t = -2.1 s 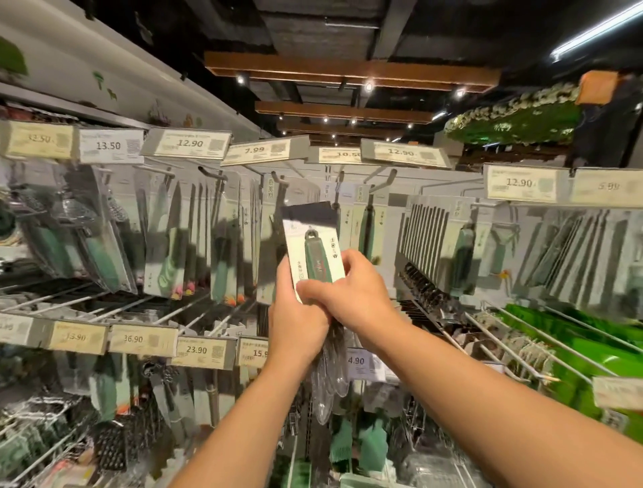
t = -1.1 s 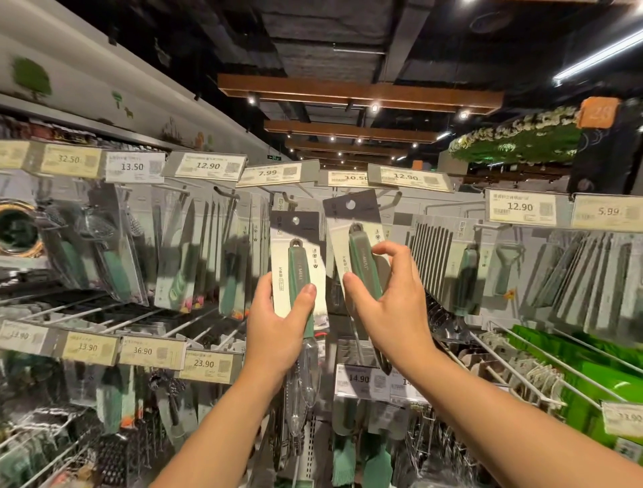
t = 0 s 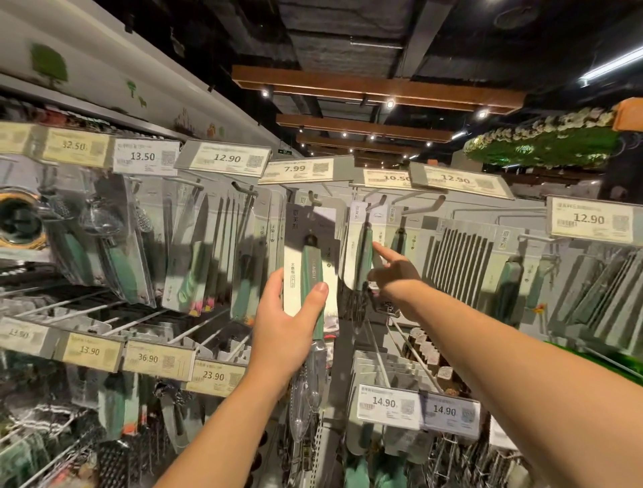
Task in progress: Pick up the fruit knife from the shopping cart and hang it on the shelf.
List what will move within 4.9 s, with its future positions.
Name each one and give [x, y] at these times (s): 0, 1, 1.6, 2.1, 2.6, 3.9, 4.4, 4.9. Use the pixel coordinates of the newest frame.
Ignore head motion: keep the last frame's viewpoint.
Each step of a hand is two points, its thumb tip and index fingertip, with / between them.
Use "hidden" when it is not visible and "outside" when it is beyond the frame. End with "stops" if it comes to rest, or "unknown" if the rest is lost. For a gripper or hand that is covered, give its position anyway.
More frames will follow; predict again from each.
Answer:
green-handled utensil on white card: [310, 287] [373, 301] [400, 277] [387, 273] [369, 256] hidden hidden hidden
green-handled utensil on white card: hidden [335, 319] [328, 324] [318, 307] [321, 303] [401, 286] [378, 263] [365, 258]
left hand: [323, 282]/[313, 268] [355, 316]/[341, 282] [333, 303]/[330, 278] [324, 296]/[321, 272] [312, 287]/[320, 259] [326, 311]/[326, 300] [328, 321]/[322, 307] [322, 318]/[315, 308]
right hand: [371, 277]/[372, 239] [359, 302]/[383, 286] [384, 266]/[406, 225] [373, 267]/[400, 234] [370, 266]/[375, 228] [388, 303]/[406, 266] [372, 278]/[385, 281] [372, 282]/[374, 245]

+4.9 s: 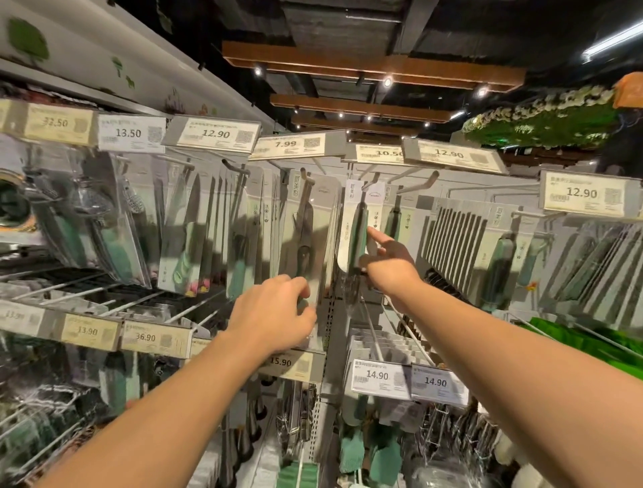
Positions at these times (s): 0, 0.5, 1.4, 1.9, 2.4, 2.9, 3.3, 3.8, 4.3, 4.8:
left hand: [316, 297]/[309, 288] [317, 314]/[306, 310] unknown
right hand: [366, 262]/[368, 226] [376, 284]/[371, 271] unknown

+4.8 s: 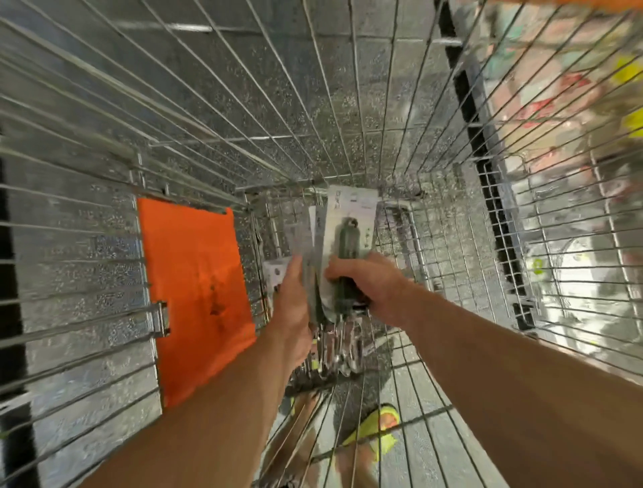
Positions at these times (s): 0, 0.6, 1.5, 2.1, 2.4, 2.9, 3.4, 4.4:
green-handled utensil on white card: [347, 260] [508, 184] hidden hidden hidden hidden hidden hidden
left hand: [307, 257]/[337, 264] [449, 174]/[480, 204] unknown
right hand: [321, 279]/[328, 277] [445, 202]/[449, 181] unknown

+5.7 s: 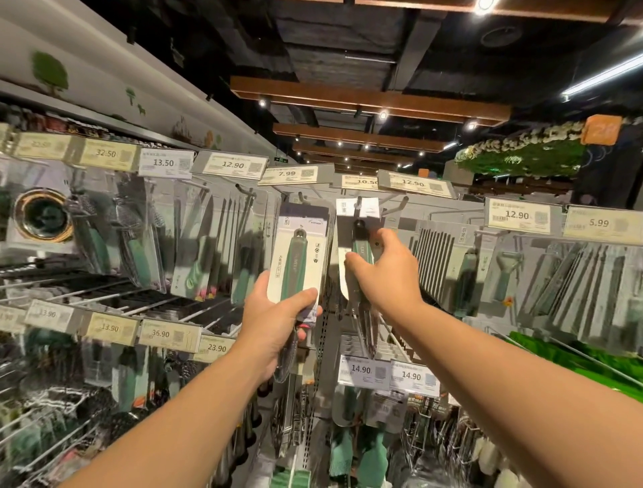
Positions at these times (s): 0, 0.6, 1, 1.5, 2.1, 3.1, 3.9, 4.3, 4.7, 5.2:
green-handled utensil on white card: [362, 262] [352, 249] [348, 254] [348, 254] [348, 254] hidden hidden hidden hidden hidden
green-handled utensil on white card: [295, 275] [296, 265] [296, 270] [329, 269] [392, 288] [358, 260] [350, 246] [350, 246] hidden hidden
green-handled utensil on white card: hidden hidden hidden hidden [294, 291] [292, 278] [296, 275] [326, 273] [363, 276] [369, 260]
left hand: [317, 290]/[300, 269] [316, 279]/[294, 256] [315, 283]/[295, 262] [325, 292]/[319, 267] [292, 299]/[295, 288] [291, 286]/[294, 275] [289, 286]/[298, 273] [326, 291]/[327, 274] [331, 315]/[342, 287] [295, 306]/[290, 291]
right hand: [351, 250]/[369, 232] [356, 268]/[356, 230] [348, 265]/[349, 259] [309, 288]/[342, 276] [379, 299]/[399, 286] [350, 265]/[366, 251] [352, 274]/[355, 259] [324, 285]/[334, 276] [353, 288]/[375, 279] [360, 264]/[380, 257]

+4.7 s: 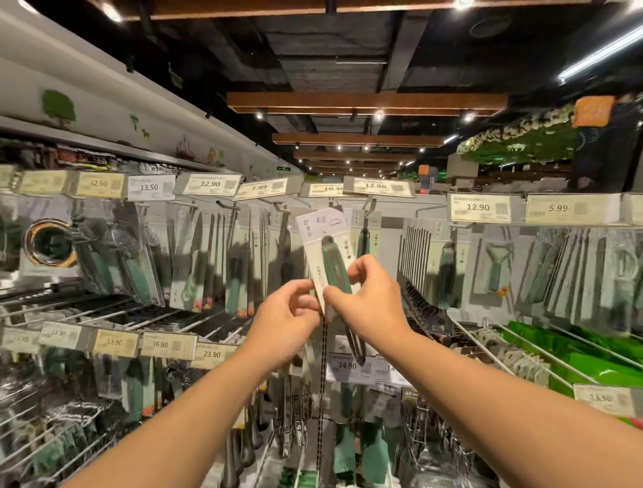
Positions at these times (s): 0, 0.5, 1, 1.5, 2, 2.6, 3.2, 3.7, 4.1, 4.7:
green-handled utensil on white card: [337, 277] [342, 261] [334, 257] [336, 255] [336, 255] [336, 255] hidden hidden hidden hidden
left hand: [310, 315]/[319, 288] [277, 310]/[274, 296] [278, 301]/[276, 289] [280, 294]/[278, 283] [285, 309]/[278, 299] outside unknown
right hand: [328, 289]/[348, 279] [334, 266]/[352, 257] [334, 266]/[344, 270] [337, 268]/[337, 260] [348, 294]/[351, 293] outside unknown

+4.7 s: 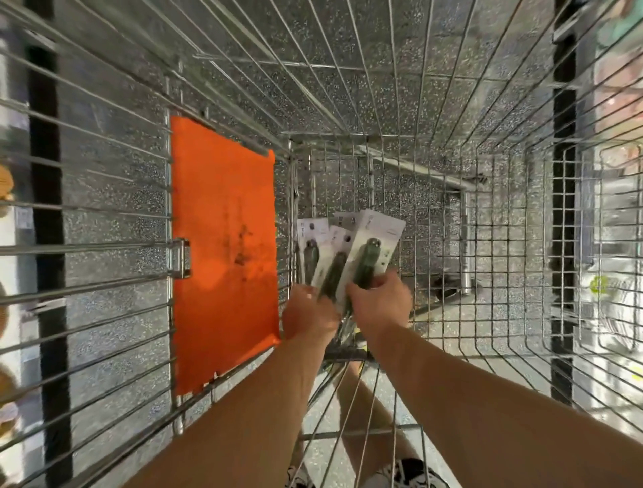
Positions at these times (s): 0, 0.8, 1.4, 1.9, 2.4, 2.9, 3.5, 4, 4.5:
green-handled utensil on white card: [367, 266] [394, 278] [349, 273] [356, 266] [409, 234] outside hidden hidden hidden
bunch of carded green-handled utensils: [321, 264] [330, 271] [317, 267] [321, 259] [350, 218] outside hidden hidden hidden
left hand: [322, 299]/[314, 289] [318, 287]/[301, 282] [324, 287]/[319, 279] [348, 269]/[348, 276] [378, 250]/[389, 255] unknown
right hand: [350, 284]/[367, 281] [369, 300]/[378, 287] [331, 295]/[344, 283] [336, 274]/[345, 273] [381, 225]/[394, 228] unknown

